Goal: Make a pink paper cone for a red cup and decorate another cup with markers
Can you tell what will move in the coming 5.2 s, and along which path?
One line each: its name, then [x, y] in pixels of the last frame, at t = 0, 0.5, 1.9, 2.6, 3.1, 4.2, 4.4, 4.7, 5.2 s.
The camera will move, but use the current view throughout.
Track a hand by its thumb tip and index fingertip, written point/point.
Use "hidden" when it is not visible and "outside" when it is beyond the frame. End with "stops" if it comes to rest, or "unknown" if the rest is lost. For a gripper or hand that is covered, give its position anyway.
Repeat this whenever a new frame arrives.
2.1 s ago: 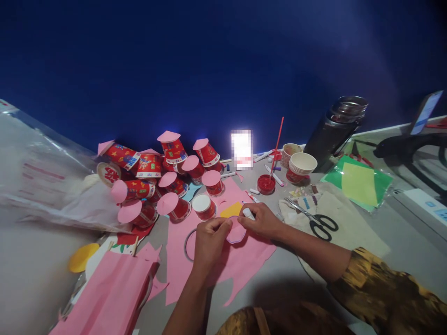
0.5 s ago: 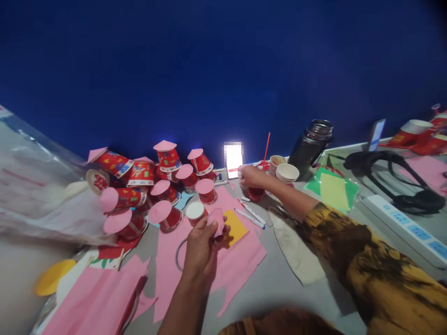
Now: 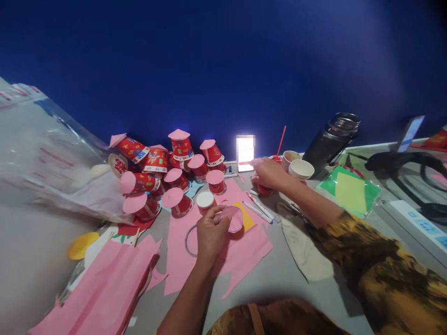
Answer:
pink paper cone: [233, 220] [239, 226] [241, 233] [241, 231] [241, 232] [239, 224] [241, 226] [242, 223] [244, 222]
left hand: [231, 216]/[227, 209] [236, 217]/[234, 218] [240, 221]/[237, 229] [239, 220]/[235, 229] [240, 220]/[236, 229] [239, 219]/[236, 226] [242, 218]/[238, 216] [247, 223]/[239, 215] [251, 226]/[242, 217]
right hand: [251, 180]/[251, 170] [240, 214]/[242, 219] [243, 220]/[243, 225] [243, 218]/[244, 223] [245, 220]/[244, 224] [245, 209]/[248, 216] [247, 220]/[253, 228] [247, 223]/[253, 230] [248, 225]/[251, 233]

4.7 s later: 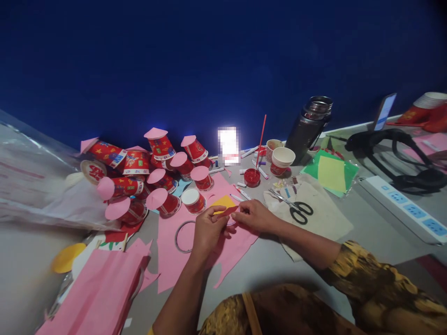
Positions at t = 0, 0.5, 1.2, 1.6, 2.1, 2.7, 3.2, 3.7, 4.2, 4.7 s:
pink paper cone: [229, 215] [230, 214] [232, 213] [234, 214] [235, 213] [225, 211] [236, 218] [221, 212] [206, 207] [214, 207]
left hand: [232, 214]/[226, 208] [236, 217]/[229, 209] [236, 214]/[233, 211] [234, 219]/[235, 212] [237, 217]/[232, 208] [231, 212]/[223, 206] [241, 221]/[237, 213] [229, 213]/[225, 211] [215, 206]/[209, 207] [225, 211]/[225, 212]
right hand: [234, 214]/[240, 221] [235, 216]/[239, 223] [235, 215]/[241, 221] [238, 216]/[240, 223] [237, 213]/[237, 221] [236, 208]/[244, 219] [246, 201]/[249, 221] [244, 204]/[250, 223] [231, 236]/[232, 238] [236, 217]/[237, 224]

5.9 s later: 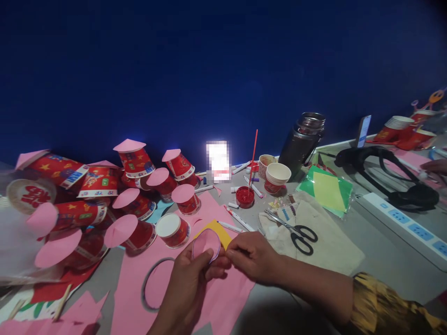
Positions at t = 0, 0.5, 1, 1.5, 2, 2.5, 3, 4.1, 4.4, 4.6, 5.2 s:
pink paper cone: [207, 246] [209, 246] [209, 245] [215, 253] [224, 259] [215, 255] [204, 251] [218, 255] [210, 248] [210, 250] [222, 266]
left hand: [220, 248]/[215, 242] [219, 247]/[216, 243] [214, 246]/[211, 240] [225, 253]/[219, 241] [226, 255]/[222, 242] [222, 258]/[221, 245] [216, 247]/[215, 243] [215, 249]/[218, 242] [197, 237]/[210, 235] [193, 236]/[209, 235] [226, 261]/[222, 248]
right hand: [228, 249]/[231, 261] [228, 248]/[236, 265] [229, 248]/[239, 266] [228, 249]/[237, 262] [228, 253]/[238, 263] [238, 229]/[245, 242] [297, 230]/[301, 233] [237, 233]/[243, 233] [236, 230]/[240, 234] [235, 231]/[239, 237] [167, 249]/[175, 218]

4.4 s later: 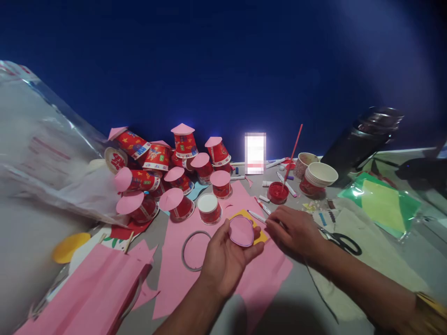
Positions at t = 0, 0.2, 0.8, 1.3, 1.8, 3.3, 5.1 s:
pink paper cone: [241, 231] [240, 232] [252, 247] [250, 247] hidden [231, 234] [231, 234]
red printed paper cup: [210, 207] [210, 207] [209, 208] [247, 198] [249, 209] [206, 222] hidden
left hand: [232, 218]/[243, 218] [228, 216]/[242, 218] [258, 246]/[254, 233] [254, 236]/[251, 234] [233, 217]/[228, 205] [199, 222]/[203, 206] unknown
right hand: [267, 221]/[270, 225] [267, 221]/[270, 228] [205, 222]/[212, 198] [264, 182]/[258, 190] [253, 219]/[257, 192] [288, 190]/[283, 196] [280, 215]/[280, 208]

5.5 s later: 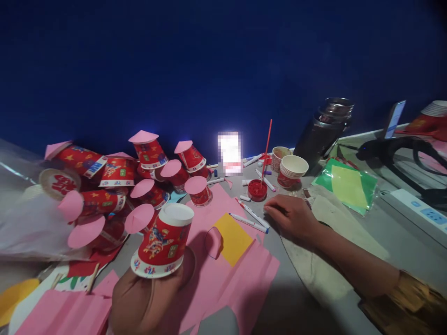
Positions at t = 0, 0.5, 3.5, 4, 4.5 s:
left hand: [147, 245]/[153, 218] [137, 250]/[148, 220] [141, 250]/[146, 222] [135, 247]/[143, 221] [136, 247]/[139, 221]
right hand: [266, 206]/[265, 211] [258, 228]/[258, 231] [261, 226]/[265, 229] [256, 231]/[260, 234] [231, 251]/[220, 242]

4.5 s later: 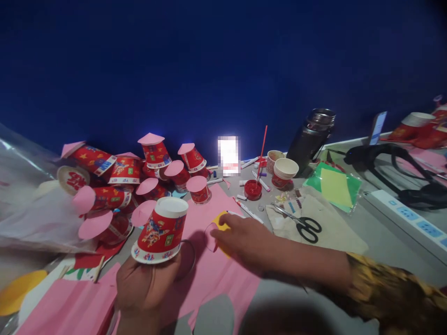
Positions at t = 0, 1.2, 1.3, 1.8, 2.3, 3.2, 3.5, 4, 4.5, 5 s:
pink paper cone: [212, 236] [205, 224] [205, 224] [205, 224] [205, 224] [205, 224] [205, 224] [205, 224] [205, 224] hidden
red printed paper cup: [161, 231] [166, 234] [166, 235] [201, 239] [215, 248] [204, 238] [214, 245] [207, 238] [219, 251] [204, 252]
white glue tube: hidden [229, 169] [229, 168] [245, 184] [237, 206] [242, 211] [241, 209] [248, 224] [249, 211] [240, 197]
right hand: [229, 243]/[219, 236] [226, 164]/[230, 164] [225, 159]/[232, 161] [251, 174]/[250, 180] [235, 207]/[233, 202] [236, 211]/[237, 211] [238, 211]/[236, 207] [247, 229]/[235, 230] [245, 217]/[237, 214] [242, 195]/[236, 194]

